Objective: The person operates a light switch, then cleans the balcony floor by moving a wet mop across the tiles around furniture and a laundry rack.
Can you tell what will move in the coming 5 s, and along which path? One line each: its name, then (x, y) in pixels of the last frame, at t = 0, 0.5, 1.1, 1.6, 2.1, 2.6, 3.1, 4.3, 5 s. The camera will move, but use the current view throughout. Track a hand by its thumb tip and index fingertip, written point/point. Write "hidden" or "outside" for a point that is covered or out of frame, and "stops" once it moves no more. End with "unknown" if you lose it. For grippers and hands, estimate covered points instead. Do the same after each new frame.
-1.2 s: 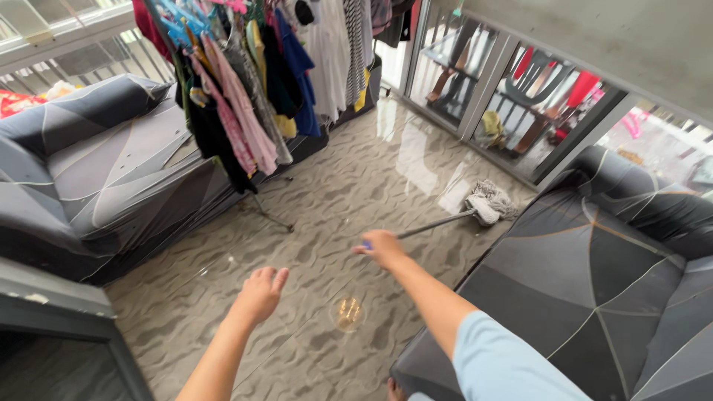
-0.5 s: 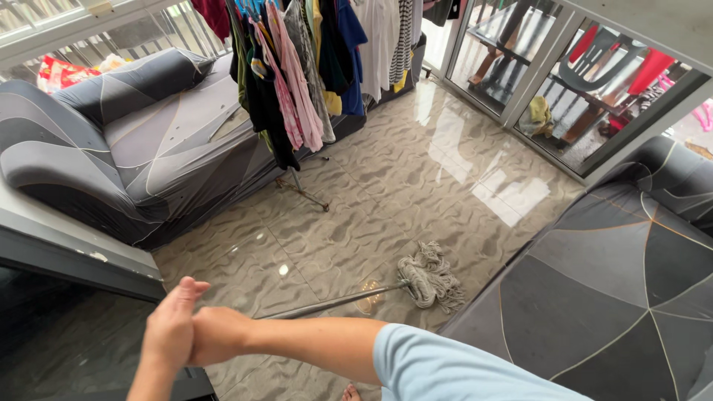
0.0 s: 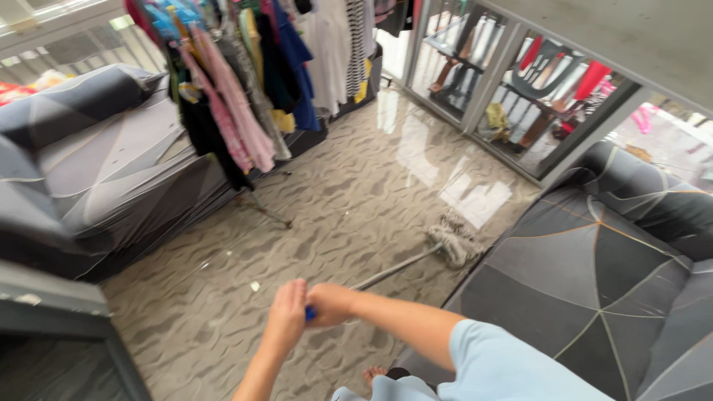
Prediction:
string mop with metal pole and blue grip: (394, 268) (483, 186) (317, 276) (300, 289) (386, 187) (338, 207) (248, 288) (440, 124) (312, 222)
left hand: (298, 285)/(302, 287) (291, 309)/(291, 328) (136, 336)/(145, 338) (132, 361)/(158, 355) (250, 327)/(257, 332) (186, 356)/(198, 361) (68, 325)/(94, 319) (288, 219)/(292, 228) (157, 327)/(167, 326)
right hand: (305, 324)/(305, 313) (432, 204)/(445, 202) (172, 356)/(166, 345) outside (359, 235)/(361, 226) (268, 253)/(274, 246) (107, 379)/(124, 367) (406, 152)/(412, 147) (191, 276)/(204, 264)

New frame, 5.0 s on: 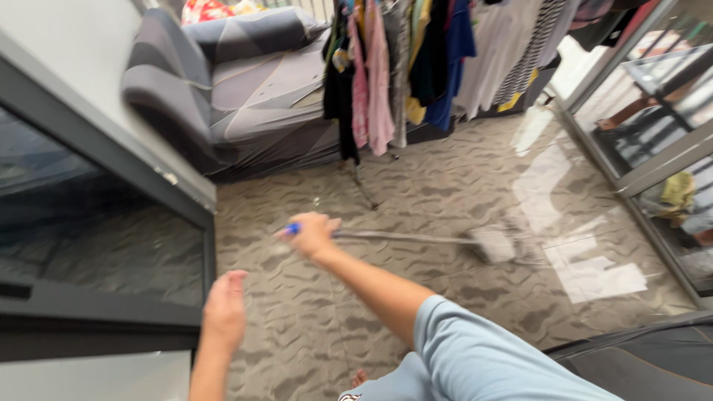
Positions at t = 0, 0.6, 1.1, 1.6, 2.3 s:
string mop with metal pole and blue grip: (401, 237) (262, 329) (376, 227) (510, 137) (398, 236)
left hand: (233, 277)/(241, 276) (45, 350)/(64, 357) (274, 204)/(274, 224) (339, 262)/(337, 269) (261, 272)/(261, 278)
right hand: (277, 239)/(291, 232) outside (282, 279)/(280, 272) (477, 171)/(483, 164) (302, 298)/(311, 283)

